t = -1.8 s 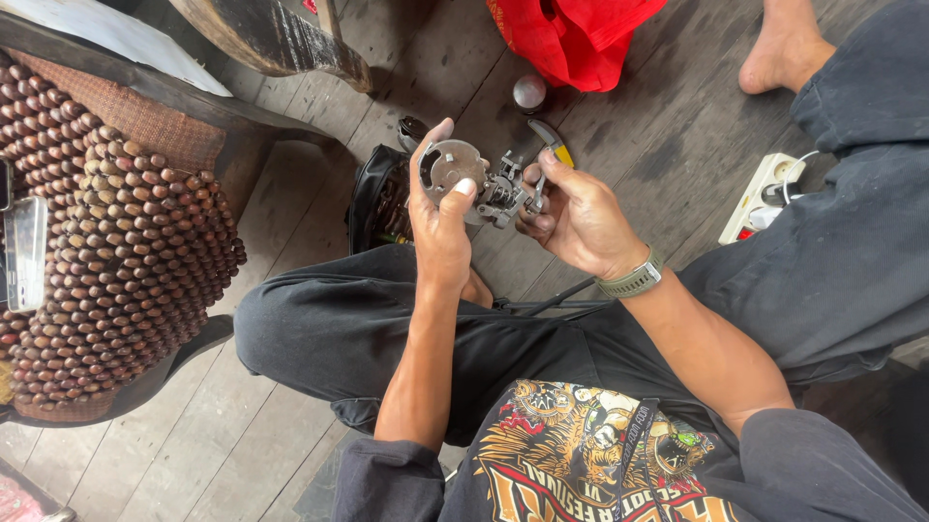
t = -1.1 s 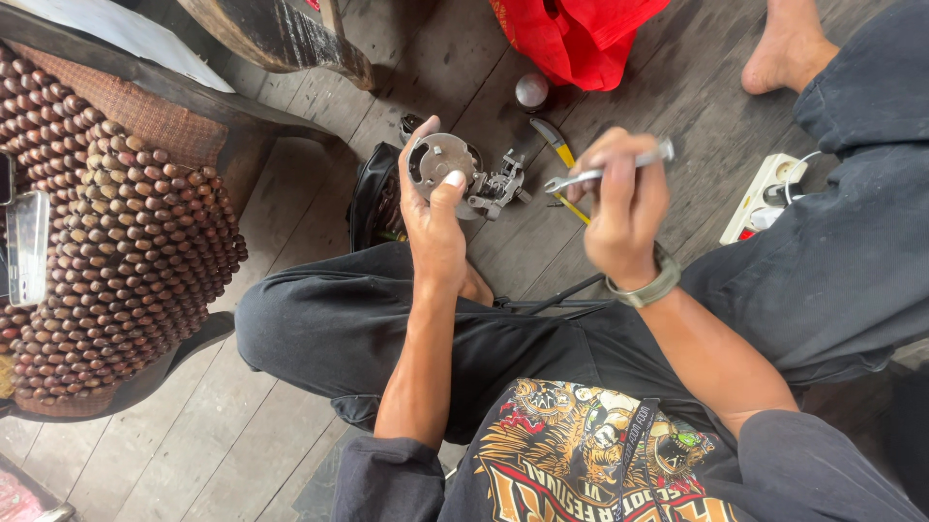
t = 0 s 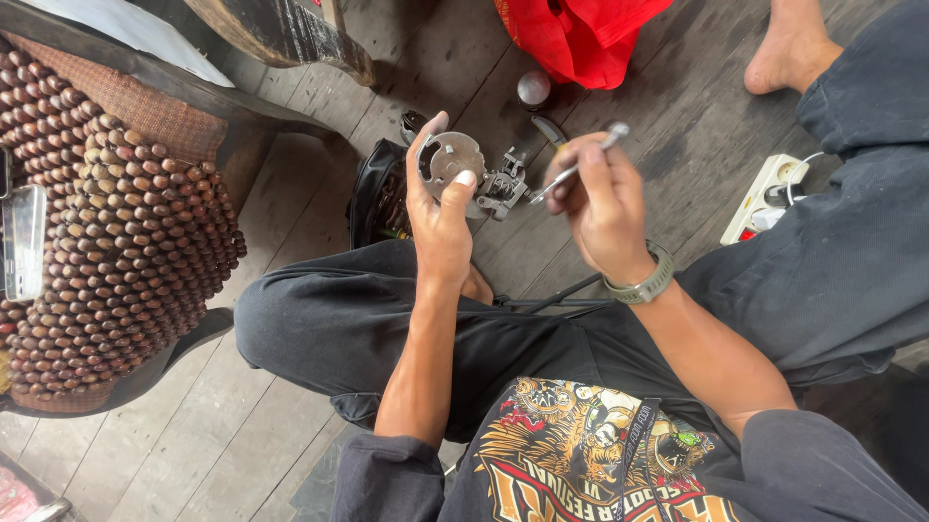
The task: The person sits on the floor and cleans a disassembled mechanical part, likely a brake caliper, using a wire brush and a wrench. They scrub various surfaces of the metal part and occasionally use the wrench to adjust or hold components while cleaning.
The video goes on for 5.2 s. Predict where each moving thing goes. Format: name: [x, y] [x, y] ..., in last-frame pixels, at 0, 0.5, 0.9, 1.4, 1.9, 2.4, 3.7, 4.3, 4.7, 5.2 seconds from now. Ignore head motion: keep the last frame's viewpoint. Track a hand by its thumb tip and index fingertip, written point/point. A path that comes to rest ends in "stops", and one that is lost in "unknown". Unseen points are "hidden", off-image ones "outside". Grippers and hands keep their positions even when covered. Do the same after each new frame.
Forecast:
small silver wrench: [579, 164] [598, 161] [549, 174] [541, 183] [564, 168] [548, 241] [548, 228] [551, 175] [533, 189] [569, 193]
left hand: [470, 178]/[437, 116] [453, 174]/[438, 153] [465, 174]/[452, 149] [467, 176]/[455, 134] [468, 171]/[444, 121] [450, 169]/[418, 131] [452, 170]/[416, 130] [448, 164]/[425, 125] [450, 169]/[435, 126] [450, 169]/[422, 123]
right hand: [588, 145]/[564, 160] [611, 145]/[583, 156] [557, 148]/[540, 169] [549, 150]/[525, 173] [576, 149]/[549, 171] [535, 250]/[522, 236] [527, 229]/[516, 215] [563, 152]/[541, 169] [544, 166]/[519, 184] [565, 188]/[545, 192]

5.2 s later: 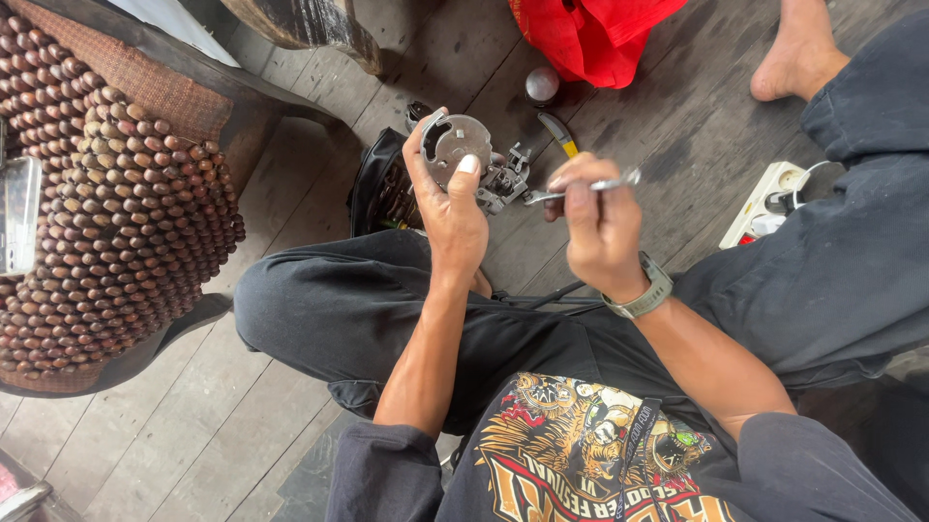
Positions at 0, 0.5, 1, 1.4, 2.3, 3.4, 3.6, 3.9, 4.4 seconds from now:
small silver wrench: [582, 188] [592, 155] [550, 176] [542, 186] [580, 158] [569, 215] [592, 204] [582, 158] [545, 185]
right hand: [580, 184]/[558, 187] [603, 140]/[575, 157] [562, 154]/[542, 171] [549, 165]/[528, 193] [580, 148]/[562, 153] [540, 208]/[531, 199] [569, 199]/[557, 193] [594, 137]/[561, 159] [552, 161]/[528, 181]

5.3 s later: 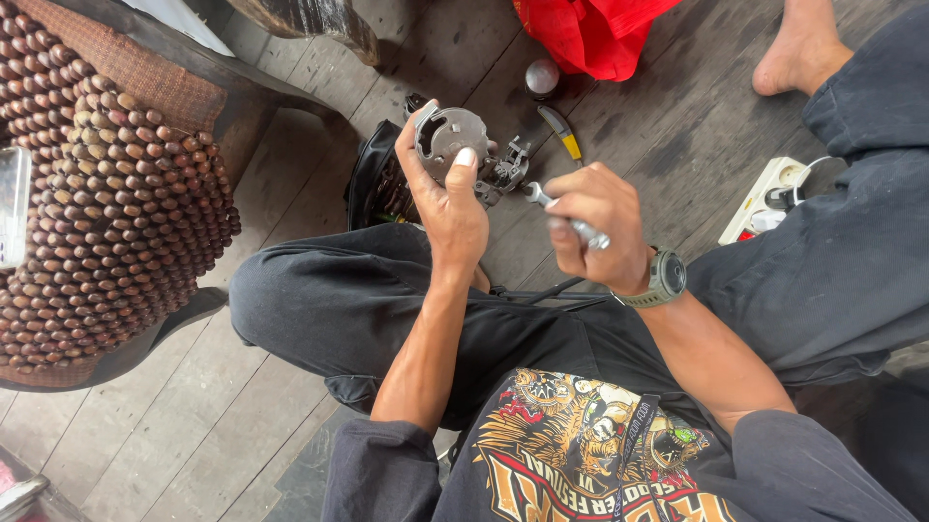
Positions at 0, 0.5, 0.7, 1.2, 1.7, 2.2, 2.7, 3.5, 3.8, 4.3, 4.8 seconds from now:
small silver wrench: [566, 216] [556, 170] [548, 176] [551, 178] [593, 215] [545, 179] [559, 170] [602, 150] [562, 166] [564, 169] [559, 237]
left hand: [459, 154]/[425, 108] [459, 158]/[440, 104] [461, 158]/[444, 104] [467, 159]/[450, 104] [456, 153]/[428, 105] [462, 157]/[443, 103] [461, 158]/[447, 103] [449, 153]/[428, 103] [460, 157]/[441, 102] [463, 156]/[446, 102] [456, 147]/[431, 103]
right hand: [551, 223]/[548, 204] [566, 146]/[547, 162] [557, 152]/[537, 169] [560, 155]/[536, 168] [582, 212]/[555, 204] [559, 152]/[539, 169] [570, 155]/[546, 170] [600, 145]/[594, 145] [568, 149]/[554, 160] [567, 158]/[554, 162] [535, 235]/[532, 224]

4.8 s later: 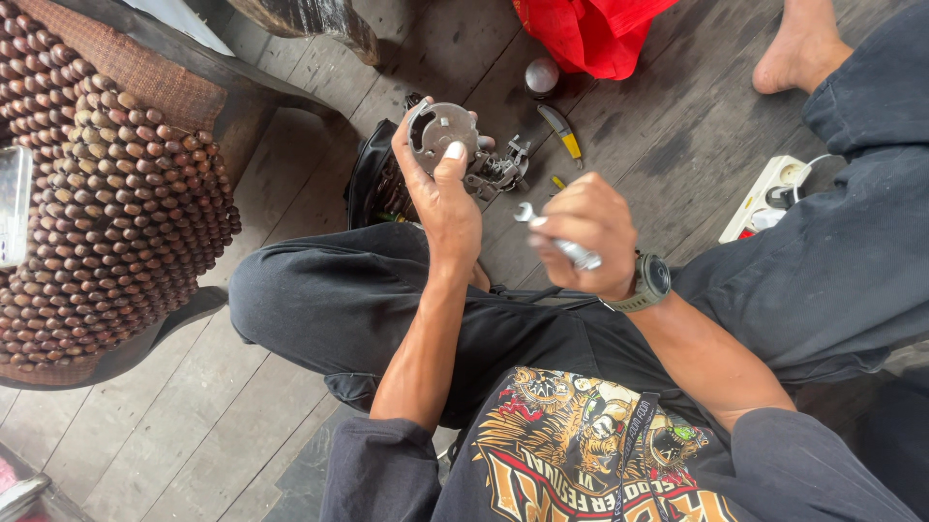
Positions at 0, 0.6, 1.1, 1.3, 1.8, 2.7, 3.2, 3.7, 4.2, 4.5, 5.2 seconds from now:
small silver wrench: [557, 236] [558, 165] [572, 168] [549, 224] [585, 150] [562, 216] [599, 154] [547, 176] [529, 239] [600, 197] [548, 176]
right hand: [533, 235]/[530, 224] [566, 143]/[544, 162] [571, 162]/[553, 174] [529, 220]/[528, 209] [583, 139]/[565, 158] [539, 216]/[532, 206] [601, 145]/[577, 157] [553, 153]/[535, 180] [507, 245]/[505, 226] [596, 189]/[574, 194] [555, 154]/[537, 179]

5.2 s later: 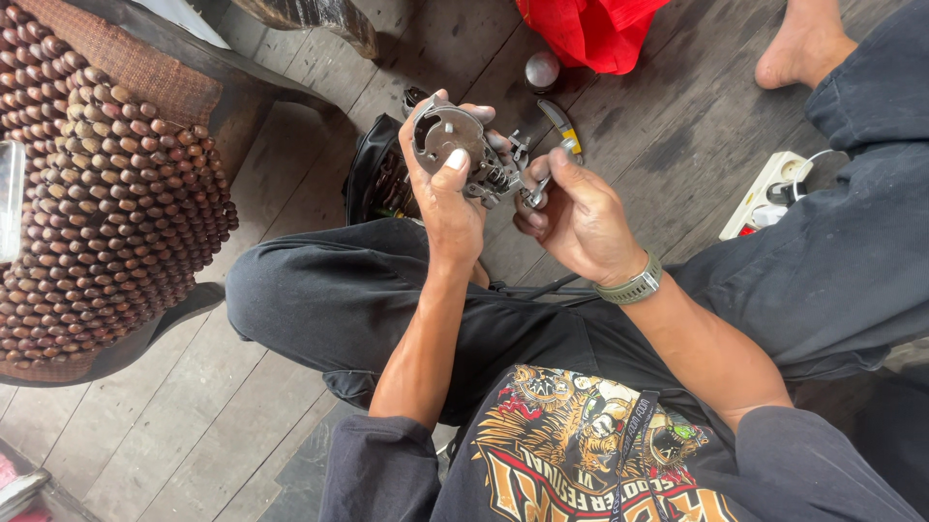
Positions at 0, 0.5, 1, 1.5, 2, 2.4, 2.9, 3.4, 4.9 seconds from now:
grey metal mechanical part with round housing: [463, 149] [444, 138] [457, 146] [464, 149] [450, 139] [452, 143] [460, 148] [461, 147] [449, 145]
small silver wrench: [549, 174] [559, 237] [561, 165] [544, 178] [556, 240] [574, 154] [549, 172] [551, 170] [579, 154]
left hand: [465, 151]/[443, 100] [448, 145]/[421, 100] [460, 150]/[437, 99] [461, 151]/[448, 99] [455, 146]/[430, 100] [453, 146]/[435, 99] [461, 151]/[442, 100] [461, 151]/[444, 100] [452, 150]/[426, 99]
right hand: [557, 152]/[538, 177] [545, 242]/[530, 226] [568, 146]/[549, 170] [551, 154]/[533, 183] [537, 244]/[524, 229] [582, 134]/[557, 161] [556, 148]/[539, 176] [556, 149]/[539, 177] [579, 141]/[560, 167]

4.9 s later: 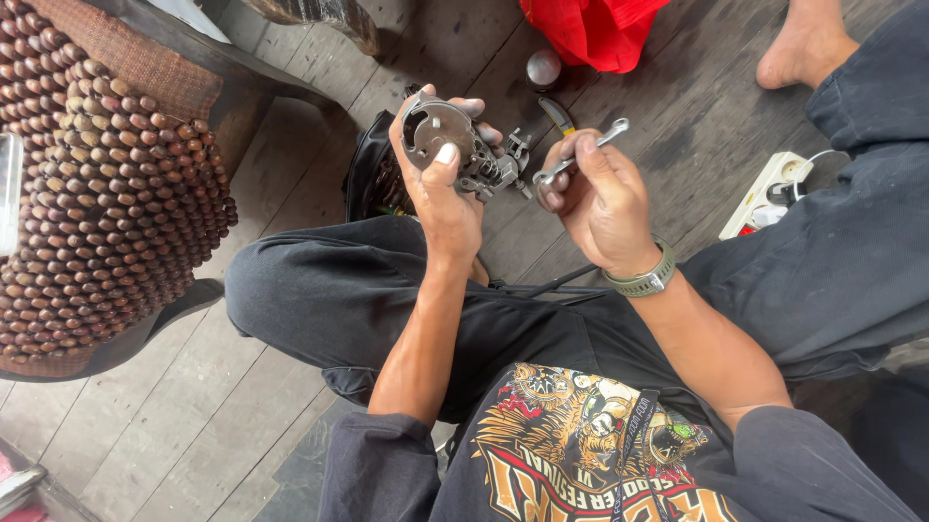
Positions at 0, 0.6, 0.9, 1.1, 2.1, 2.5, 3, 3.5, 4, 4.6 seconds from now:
grey metal mechanical part with round housing: [450, 142] [461, 147] [447, 137] [433, 129] [447, 65] [463, 83] [467, 100] [458, 101] [450, 107] [462, 106]
small silver wrench: [581, 152] [547, 175] [569, 218] [601, 200] [663, 112] [612, 121] [578, 136] [554, 193] [593, 129] [594, 149]
left hand: [453, 147]/[428, 96] [463, 152]/[444, 94] [451, 140]/[424, 94] [412, 127]/[418, 81] [435, 63]/[433, 16] [470, 89]/[447, 30] [470, 105]/[456, 52] [461, 109]/[435, 56] [450, 111]/[430, 58] [465, 108]/[442, 50]
right hand: [581, 139]/[561, 165] [552, 157]/[536, 180] [551, 213]/[542, 205] [592, 198]/[567, 201] [680, 86]/[626, 124] [614, 109]/[582, 135] [578, 120]/[556, 147] [532, 183]/[526, 175] [592, 120]/[565, 143] [582, 143]/[555, 156]

